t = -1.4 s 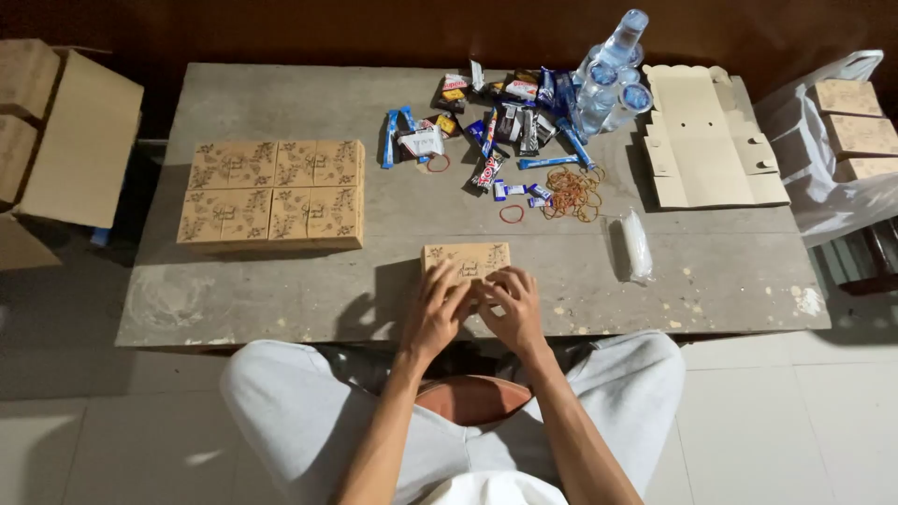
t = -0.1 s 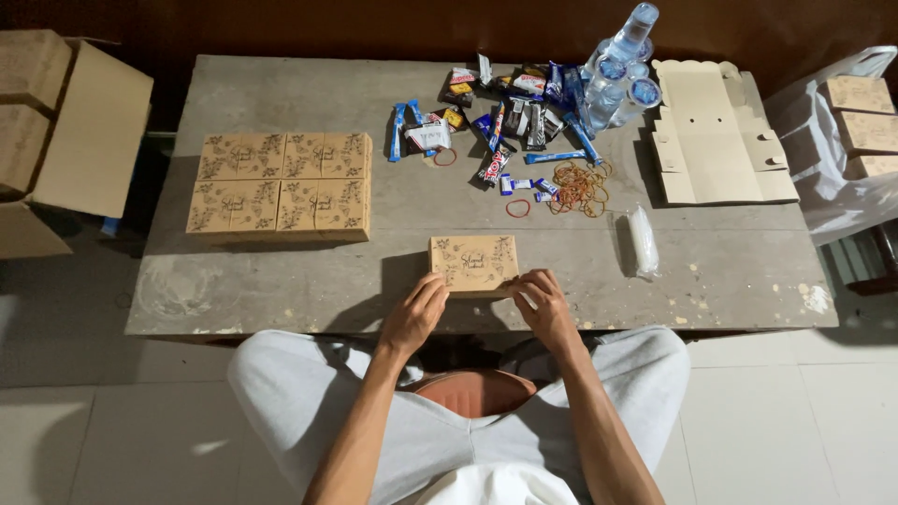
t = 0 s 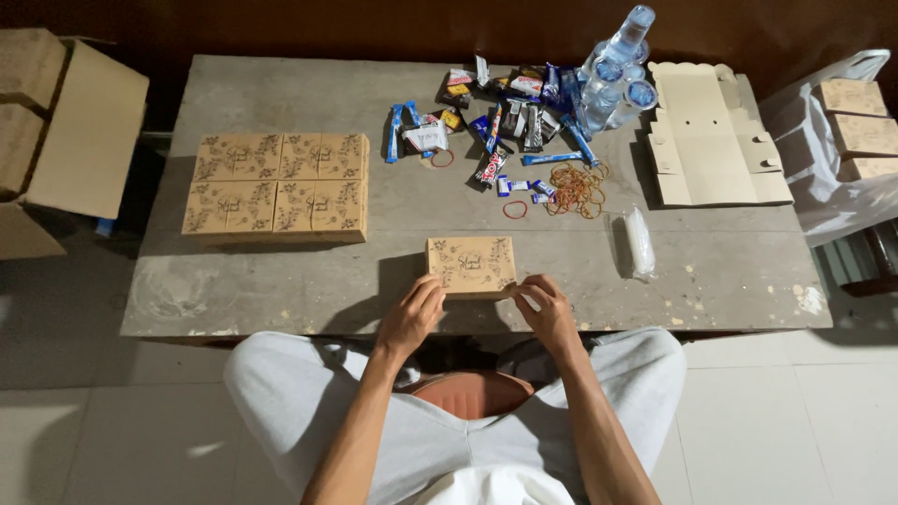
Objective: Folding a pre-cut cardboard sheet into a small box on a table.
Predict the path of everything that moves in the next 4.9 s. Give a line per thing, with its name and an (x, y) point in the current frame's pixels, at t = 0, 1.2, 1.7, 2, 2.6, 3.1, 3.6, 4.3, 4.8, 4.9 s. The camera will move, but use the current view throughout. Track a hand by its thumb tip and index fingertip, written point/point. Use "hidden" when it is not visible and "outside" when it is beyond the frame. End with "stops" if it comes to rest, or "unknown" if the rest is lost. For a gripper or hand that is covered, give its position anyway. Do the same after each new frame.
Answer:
left hand: (443, 297)/(443, 294) (497, 274)/(496, 236) (499, 272)/(497, 236) (491, 244)/(494, 236) (462, 238)/(462, 239) (446, 238)/(442, 239) (434, 243)/(426, 252) (430, 251)/(427, 261) (432, 270)/(429, 284) (435, 272)/(430, 284)
right hand: (516, 293)/(511, 289) (512, 255)/(513, 258) (527, 227)/(523, 234) (507, 234)/(504, 227) (499, 236)/(498, 239) stops

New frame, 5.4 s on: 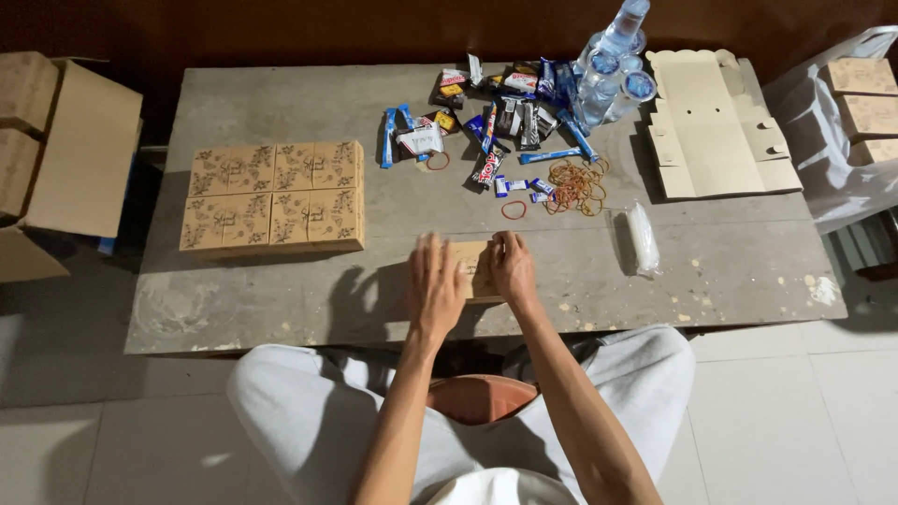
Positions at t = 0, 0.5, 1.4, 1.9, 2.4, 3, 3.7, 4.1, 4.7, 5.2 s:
red rubber band: hidden hidden (561, 191) (502, 292) (509, 350) (526, 273) (518, 258) (520, 262) (523, 264) (527, 261)
left hand: (462, 264)/(452, 243) (473, 268)/(462, 237) (474, 267)/(462, 236) (494, 285)/(494, 281) (476, 358)/(458, 383) (489, 278)/(504, 245) (479, 305)/(503, 237) (477, 304)/(507, 242) (490, 294)/(491, 271) (490, 302)/(524, 240)
right hand: (500, 243)/(496, 242) (503, 230)/(494, 232) (562, 195)/(564, 198) (521, 284)/(515, 292) (577, 316)/(587, 349) (527, 280)/(524, 266) (519, 228)/(507, 239) (517, 223)/(505, 238) (524, 215)/(506, 246) (537, 209)/(513, 241)

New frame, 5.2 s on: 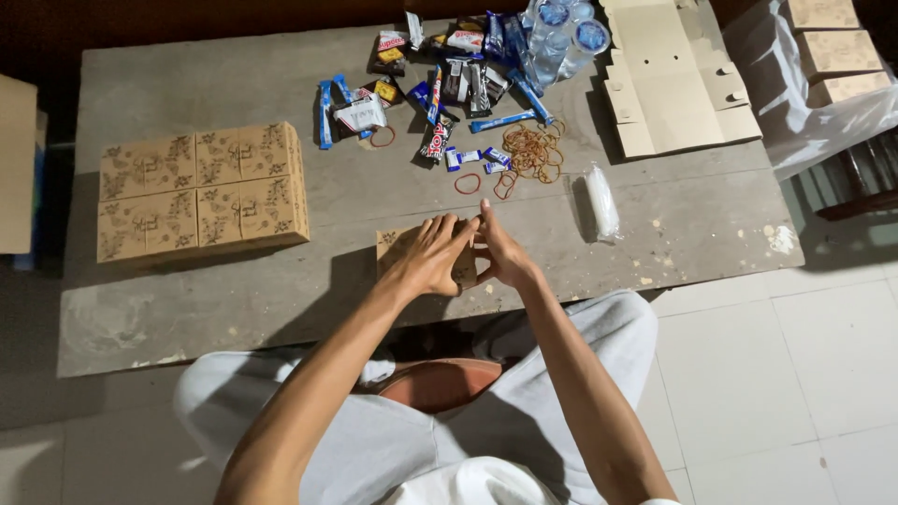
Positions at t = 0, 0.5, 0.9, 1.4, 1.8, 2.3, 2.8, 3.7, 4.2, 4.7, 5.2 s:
small floral-printed cardboard box: (425, 257) (423, 256) (425, 256) (431, 259) (436, 260) (440, 259) (444, 277) (451, 253) (444, 253) (431, 256) (429, 255)
red rubber band: (477, 245) (476, 246) (476, 245) (474, 246) (444, 258) (435, 258) (444, 276) (428, 253) stops
left hand: (449, 287)/(478, 219) (453, 297)/(480, 216) (456, 294)/(480, 208) (462, 297)/(488, 212) (439, 297)/(467, 219) (428, 305)/(430, 225) (447, 227)/(433, 250) (423, 277)/(420, 292) (437, 299)/(435, 295) (394, 288)/(375, 285) (405, 281)/(380, 263)
right hand: (482, 188)/(466, 221) (496, 197)/(464, 223) (506, 199)/(461, 217) (478, 222)/(445, 242) (473, 228)/(447, 237) (471, 233)/(452, 241) (479, 250)/(453, 235) (489, 231)/(463, 237) (482, 235)/(460, 239) (467, 231)/(464, 218) (461, 220)/(476, 208)

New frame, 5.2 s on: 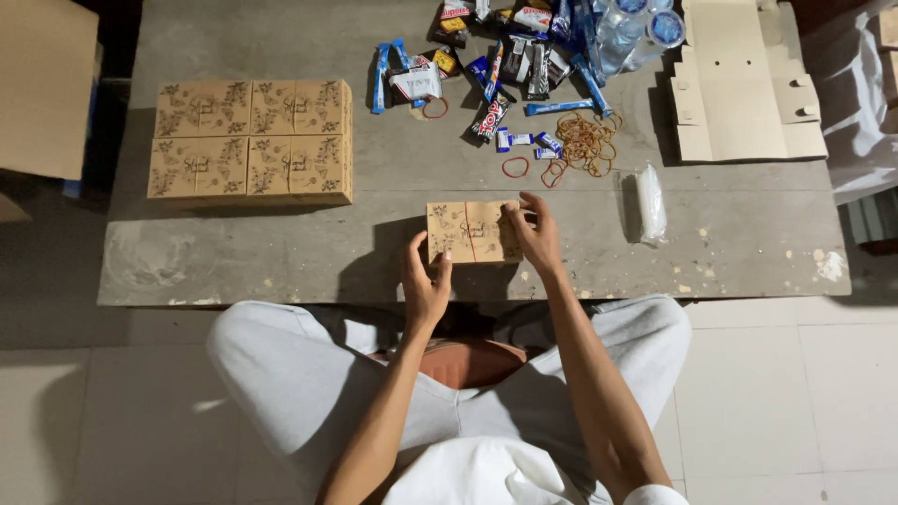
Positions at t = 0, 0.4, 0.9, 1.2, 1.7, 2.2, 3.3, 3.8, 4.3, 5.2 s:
left hand: (444, 255)/(422, 234) (455, 208)/(443, 184) (458, 206)/(455, 202) (458, 200)/(461, 200) (473, 194)/(474, 192) (475, 213)/(471, 210) (436, 209)/(422, 180) (436, 211)/(429, 186) (426, 221)/(421, 194) (434, 230)/(416, 203)
right hand: (508, 201)/(522, 192) (484, 210)/(508, 188) (486, 206)/(490, 194) (482, 205)/(487, 196) (486, 205)/(488, 197) (495, 207)/(491, 202) (496, 195)/(495, 190) (487, 209)/(494, 200) (520, 214)/(516, 188) (522, 223)/(525, 195)

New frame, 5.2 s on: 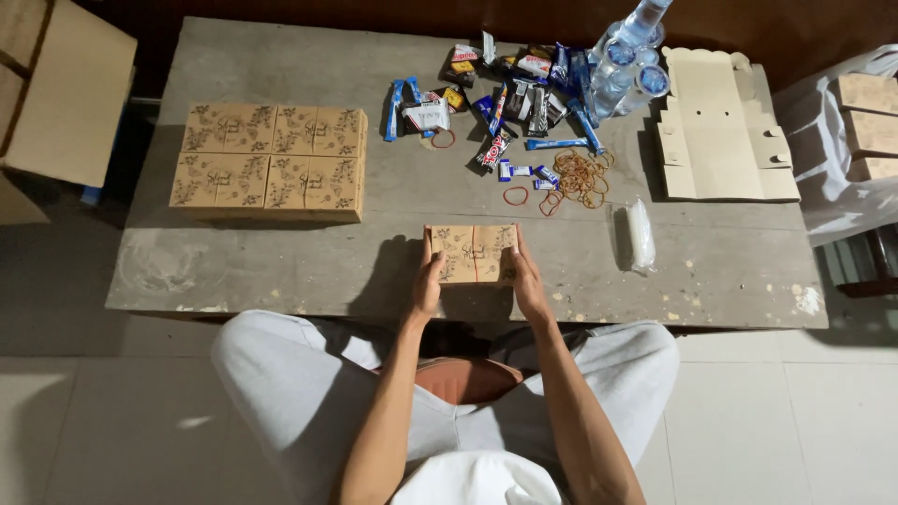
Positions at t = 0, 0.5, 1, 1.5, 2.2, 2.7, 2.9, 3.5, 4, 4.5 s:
small floral-printed cardboard box: (473, 254) (476, 255) (477, 253) (466, 258) (462, 253) (386, 206) (275, 136) (206, 110) (212, 109) (215, 109)
left hand: (441, 251)/(424, 226) (436, 269)/(406, 253) (445, 277)/(427, 274) (433, 268)/(416, 255) (465, 272)/(426, 276) (388, 224)/(345, 231) (276, 161)/(251, 180) (196, 121)/(196, 148) (194, 119)/(191, 148) (203, 123)/(188, 156)
right hand: (524, 248)/(527, 223) (526, 260)/(529, 245) (509, 268)/(515, 255) (504, 266)/(511, 257) (498, 263)/(508, 250) (492, 264)/(503, 246) (484, 268)/(496, 252) (489, 266)/(492, 256) (490, 265)/(492, 263) (491, 265)/(492, 266)

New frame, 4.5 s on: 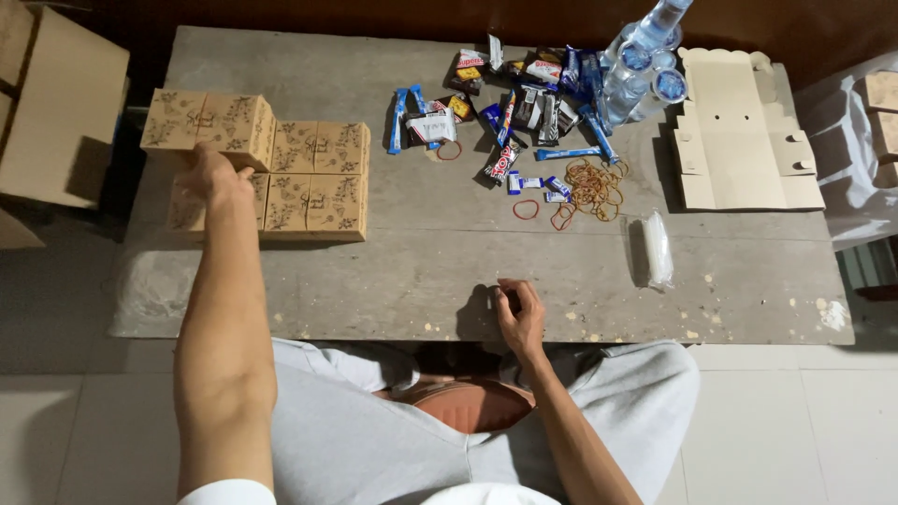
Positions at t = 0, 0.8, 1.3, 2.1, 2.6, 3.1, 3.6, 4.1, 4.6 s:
left hand: (196, 145)/(181, 178) (196, 144)/(181, 139) (253, 146)/(165, 117) (253, 150)/(170, 116) (255, 150)/(172, 118) (309, 146)/(284, 129) (479, 315)/(483, 282) (489, 302)/(483, 279) (490, 301)/(486, 275)
right hand: (499, 290)/(500, 290) (500, 293)/(499, 287) (494, 295)/(498, 289) (494, 296)/(497, 289) (495, 296)/(498, 288) (494, 293)/(501, 292) (494, 299)/(493, 291) (660, 199)/(662, 197) (680, 192)/(701, 185)

